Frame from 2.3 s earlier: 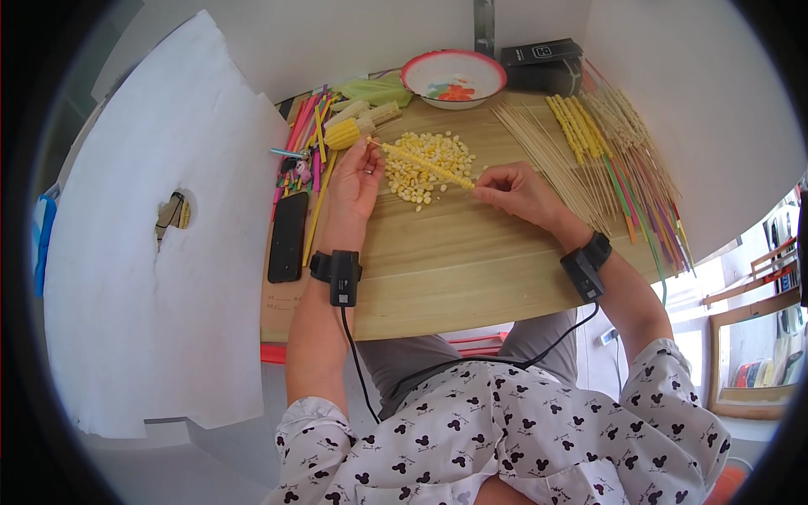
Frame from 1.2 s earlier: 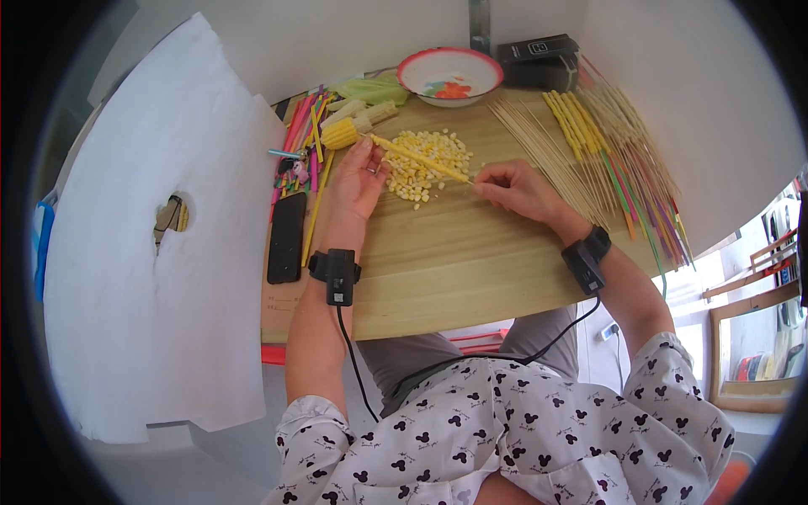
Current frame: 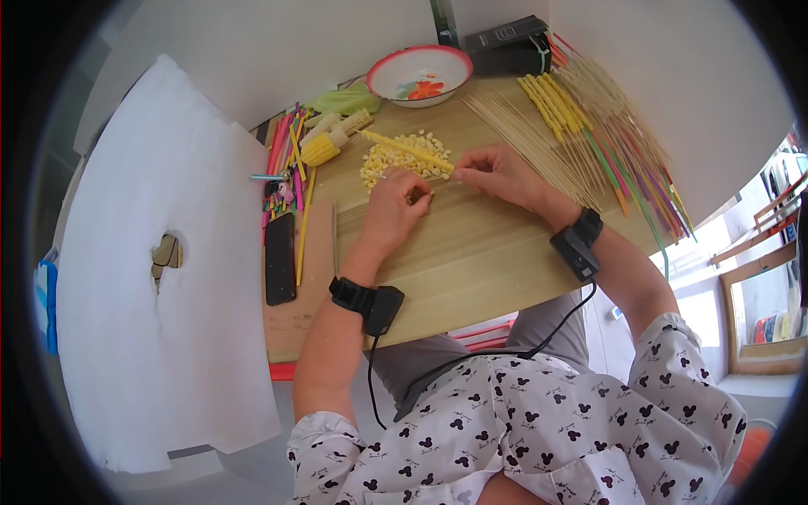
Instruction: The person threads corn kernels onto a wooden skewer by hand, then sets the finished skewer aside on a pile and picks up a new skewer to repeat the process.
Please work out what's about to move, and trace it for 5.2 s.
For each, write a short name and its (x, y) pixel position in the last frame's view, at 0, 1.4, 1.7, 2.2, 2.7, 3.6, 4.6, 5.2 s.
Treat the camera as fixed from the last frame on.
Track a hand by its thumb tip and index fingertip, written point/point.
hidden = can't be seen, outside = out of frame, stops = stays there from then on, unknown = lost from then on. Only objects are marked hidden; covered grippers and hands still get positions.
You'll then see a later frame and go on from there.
wooden skewer threaded with corn kernels: (408, 150) (397, 170) (398, 170) (400, 169) (402, 167) (408, 154) (401, 162) (398, 172)
left hand: (426, 198)/(424, 190) (340, 160)/(334, 151) (341, 161)/(337, 152) (347, 161)/(345, 151) (351, 161)/(349, 149) (402, 207)/(406, 196) (347, 163)/(344, 154) unknown

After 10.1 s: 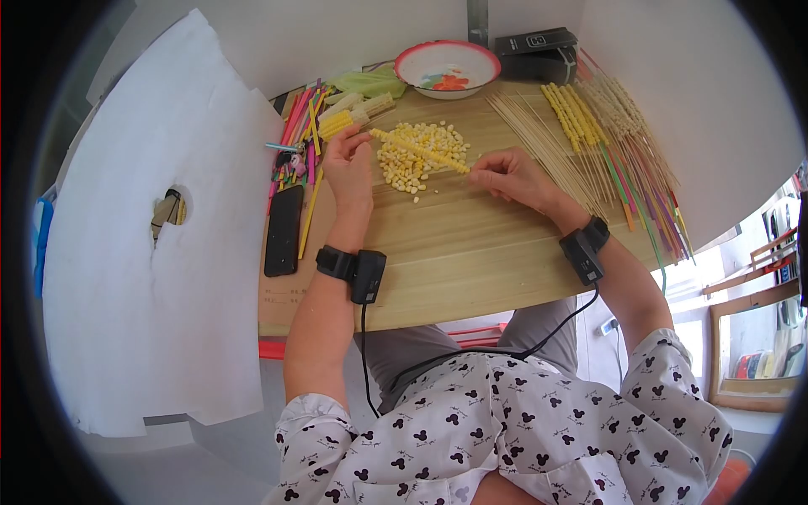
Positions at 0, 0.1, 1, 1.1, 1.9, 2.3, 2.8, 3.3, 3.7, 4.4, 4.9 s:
wooden skewer threaded with corn kernels: (420, 150) (425, 145) (428, 137) (428, 136) (409, 143) (400, 155) (398, 155) stops
yellow corn kernel: hidden hidden (414, 200) (416, 196) (350, 136) stops
left hand: (366, 144)/(358, 127) (367, 143)/(362, 130) (415, 190)/(412, 186) (415, 197)/(411, 193) (347, 142)/(348, 136) (347, 141)/(346, 132) stops
right hand: (473, 177)/(475, 185) (475, 172)/(478, 181) (476, 167)/(477, 175) (475, 167)/(476, 175) (462, 174)/(464, 183) (452, 181)/(454, 188) stops

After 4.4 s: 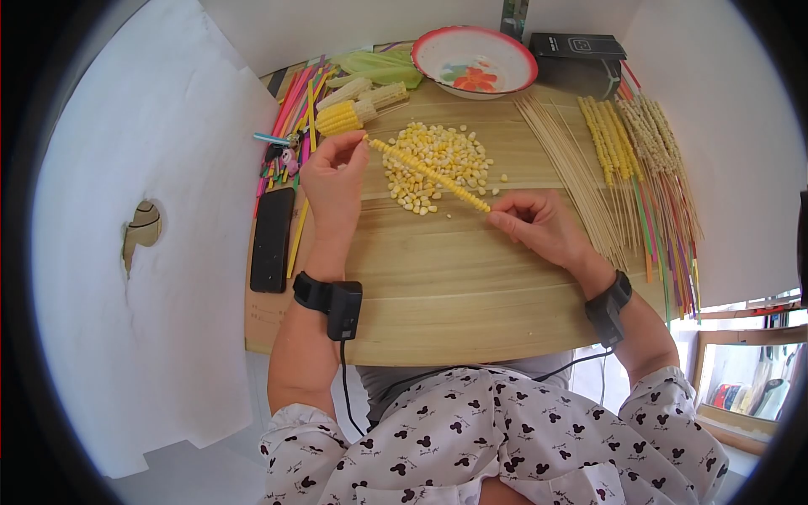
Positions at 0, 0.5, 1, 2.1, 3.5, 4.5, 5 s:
wooden skewer threaded with corn kernels: (431, 174) (433, 173) (438, 172) (454, 179) (426, 158) (455, 118) (481, 94)
left hand: (364, 146)/(360, 135) (364, 146)/(364, 132) (371, 148)/(373, 133) (387, 155)/(386, 139) (376, 138)/(380, 138) (402, 150)/(405, 143) (408, 153)/(410, 148)
right hand: (494, 219)/(493, 223) (496, 218)/(495, 223) (503, 214)/(501, 222) (510, 218)/(508, 223) (517, 224)/(514, 219) (532, 201)/(530, 200) (549, 179)/(546, 171)

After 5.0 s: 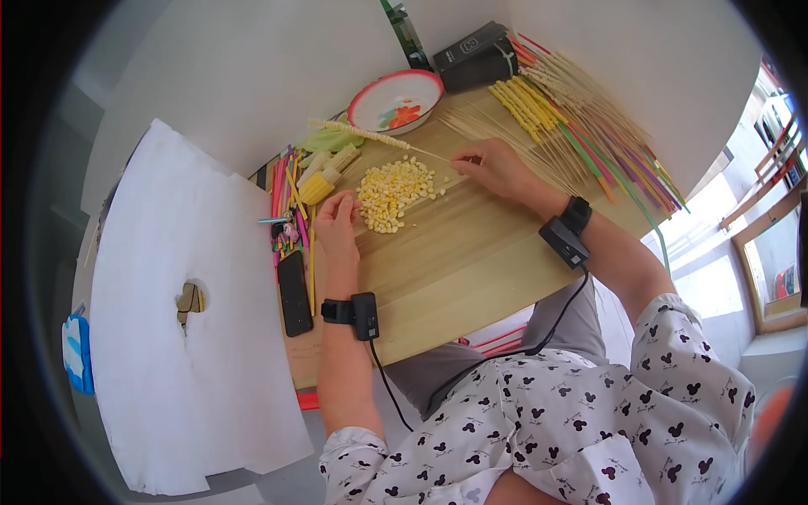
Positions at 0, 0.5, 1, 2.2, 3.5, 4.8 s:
wooden skewer threaded with corn kernels: (367, 134) (375, 136) (384, 120) (532, 95) stops
left hand: (348, 197)/(351, 192) (352, 197)/(354, 193) (353, 198)/(356, 193) (363, 195)/(366, 191) (366, 196)/(369, 191) (372, 198)/(373, 193)
right hand: (459, 166)/(458, 161) (468, 162)/(471, 158) (465, 163)/(465, 160) (579, 145)/(582, 144) (543, 171)/(542, 162) (540, 185)/(540, 178)

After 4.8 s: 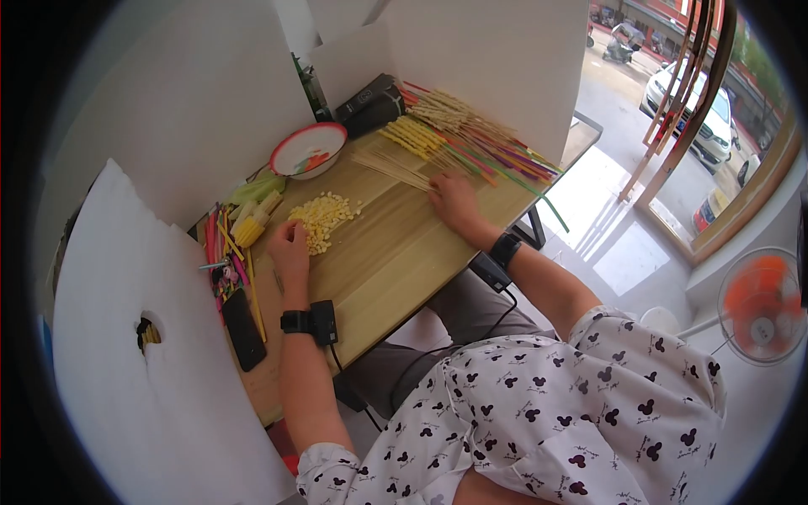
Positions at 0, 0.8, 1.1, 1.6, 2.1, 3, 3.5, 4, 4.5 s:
bare wooden skewer: hidden hidden hidden (396, 167) (386, 179) (359, 170) (286, 216) (291, 218) (308, 212)
left hand: (299, 226)/(299, 223) (311, 223)/(313, 220) (299, 226)/(300, 224) (280, 234)/(274, 230) (281, 235)/(273, 230) (281, 231)/(278, 231) (270, 224)/(276, 218) (259, 234)/(269, 228) (262, 235)/(270, 229)
right hand: (435, 191)/(434, 187) (436, 185)/(440, 186) (435, 182)/(438, 182) (437, 185)/(440, 187) (434, 194)/(434, 199) (423, 181)/(421, 190) (343, 197)/(347, 204) (312, 78)/(292, 102) (317, 112)/(302, 99)

